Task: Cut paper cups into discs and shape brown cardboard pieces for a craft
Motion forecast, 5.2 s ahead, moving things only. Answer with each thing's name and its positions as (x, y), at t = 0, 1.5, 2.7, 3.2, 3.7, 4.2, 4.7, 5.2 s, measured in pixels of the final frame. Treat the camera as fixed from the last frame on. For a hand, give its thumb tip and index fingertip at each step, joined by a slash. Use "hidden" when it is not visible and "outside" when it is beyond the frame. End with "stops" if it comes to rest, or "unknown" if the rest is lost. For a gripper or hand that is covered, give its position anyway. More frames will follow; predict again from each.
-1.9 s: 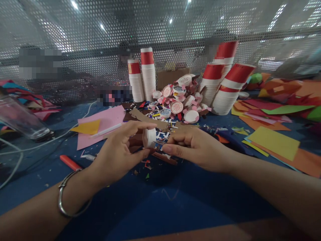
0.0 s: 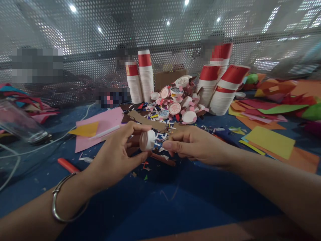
left hand: (154, 154)/(151, 133) (155, 159)/(153, 137) (154, 159)/(152, 140) (153, 159)/(153, 138) (153, 156)/(152, 138) (150, 157)/(151, 140) (145, 149)/(155, 141) (151, 143)/(150, 135)
right hand: (160, 147)/(173, 157) (160, 150)/(176, 162) (160, 150)/(174, 163) (160, 149)/(173, 163) (160, 150)/(176, 162) (159, 152)/(173, 165) (160, 153)/(176, 164) (159, 145)/(169, 150)

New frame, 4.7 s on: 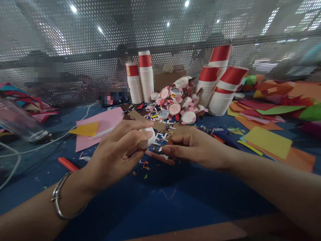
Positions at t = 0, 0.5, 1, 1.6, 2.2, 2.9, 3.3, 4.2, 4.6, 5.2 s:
white paper cup bottom: (148, 137) (143, 135) (152, 152) (153, 157) (155, 162) (155, 162) (148, 142) (154, 149) stops
small metal snips: (160, 147) (161, 138) (172, 141) (171, 141) (171, 135) (173, 135) (163, 138) (164, 149) (162, 142) (164, 132)
left hand: (145, 148)/(155, 140) (151, 142)/(150, 135) (166, 155)/(165, 165) (163, 154)/(163, 161) (166, 163)/(164, 169) (166, 164)/(164, 163) (153, 147)/(154, 144) (157, 156)/(157, 157) (161, 153)/(160, 153) (160, 147)/(156, 148)
right hand: (159, 152)/(175, 163) (159, 144)/(169, 150) (158, 159)/(163, 150) (157, 152)/(165, 152) (163, 155)/(169, 155) (163, 154)/(170, 154) (161, 145)/(165, 149) (158, 157)/(176, 158) (160, 147)/(175, 157) (160, 139)/(175, 148)

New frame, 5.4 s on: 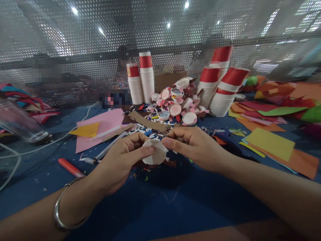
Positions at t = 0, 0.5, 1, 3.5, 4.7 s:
white paper cup bottom: (154, 152) (157, 155) (159, 148) (167, 177) (167, 177)
small white paper cup disc: hidden hidden (148, 151) (144, 160) (153, 139)
small metal snips: (166, 135) (169, 139) (174, 137) (173, 152) (177, 146)
left hand: (160, 146)/(153, 149) (158, 141)/(165, 144) (151, 135)/(162, 137) (143, 153)/(144, 158) (143, 147)/(153, 144)
right hand: (160, 142)/(170, 151) (158, 149)/(167, 149) (161, 144)/(168, 147) (171, 158)/(178, 158) (171, 152)/(184, 154)

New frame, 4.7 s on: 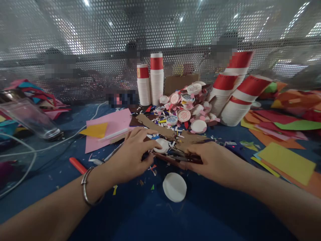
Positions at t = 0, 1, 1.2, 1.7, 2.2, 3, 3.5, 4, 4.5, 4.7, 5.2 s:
small metal snips: (186, 157) (185, 159) (185, 159) (185, 159) (186, 159) (184, 145) (185, 146) (195, 135) (190, 135) (188, 136) (179, 142)
dark brown cardboard piece: hidden (137, 137) (137, 137) (137, 142) (138, 143) (156, 145) (165, 164) (163, 150) (172, 168) (162, 145) (148, 131)
left hand: (151, 154)/(161, 151) (130, 136)/(136, 127) (141, 141)/(144, 134) (140, 143)/(145, 139) (131, 135)/(134, 134) (155, 144)/(150, 146) (167, 172)/(163, 173) (160, 153)/(158, 158) (170, 174)/(170, 154) (165, 154)/(164, 146) (156, 137)/(159, 128)
right hand: (179, 162)/(193, 166) (181, 164)/(192, 167) (182, 165)/(191, 167) (182, 164)/(191, 166) (184, 166)/(190, 167) (178, 148)/(178, 151) (174, 151)/(183, 160) (182, 141)/(185, 147) (177, 147)/(178, 145) (177, 141)/(175, 140) (175, 145)/(171, 147)

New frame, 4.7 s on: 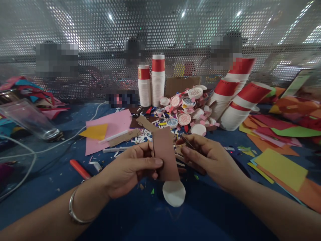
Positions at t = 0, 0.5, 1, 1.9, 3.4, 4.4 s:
small metal snips: (190, 143) (181, 149) (182, 147) (182, 151) (181, 152) (178, 154)
dark brown cardboard piece: (166, 155) (151, 140) (149, 138) (156, 146) (156, 153) (158, 162)
left hand: (168, 162)/(166, 153) (159, 144)/(161, 133) (158, 142)/(160, 135) (168, 150)/(172, 143) (169, 155)/(172, 145) (176, 164)/(176, 154)
right hand: (179, 148)/(177, 146) (177, 153)/(173, 153) (180, 149)/(175, 152) (177, 155)/(180, 166) (175, 159)/(183, 171) (173, 166)/(177, 175)

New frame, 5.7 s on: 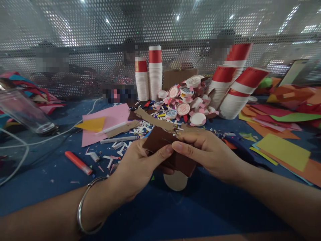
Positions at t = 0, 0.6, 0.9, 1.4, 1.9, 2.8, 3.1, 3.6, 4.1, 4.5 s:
small metal snips: (177, 136) (177, 134) (176, 135) (176, 135) (176, 134) (177, 133) (179, 133) (183, 136) stops
dark brown cardboard piece: (170, 151) (173, 150) (183, 160) (183, 158) (186, 160) (185, 161) (180, 157) (151, 134) (150, 133) (159, 131)
thin brown cardboard strip: hidden hidden hidden hidden hidden hidden (179, 127) (184, 121) hidden hidden
left hand: (180, 146)/(181, 149) (171, 141)/(173, 144) (177, 148)/(177, 155) (176, 146)/(175, 155) (177, 147)/(177, 156) (181, 149)/(179, 156) (176, 144)/(173, 149) (153, 132)/(151, 128) (150, 129)/(146, 123) (160, 129)/(154, 122)
right hand: (172, 144)/(176, 158) (172, 144)/(183, 157) (172, 144)/(182, 158) (172, 143)/(183, 156) (173, 142)/(179, 156) (170, 141)/(175, 154) (172, 138)/(176, 148) (180, 122)/(183, 135) unknown

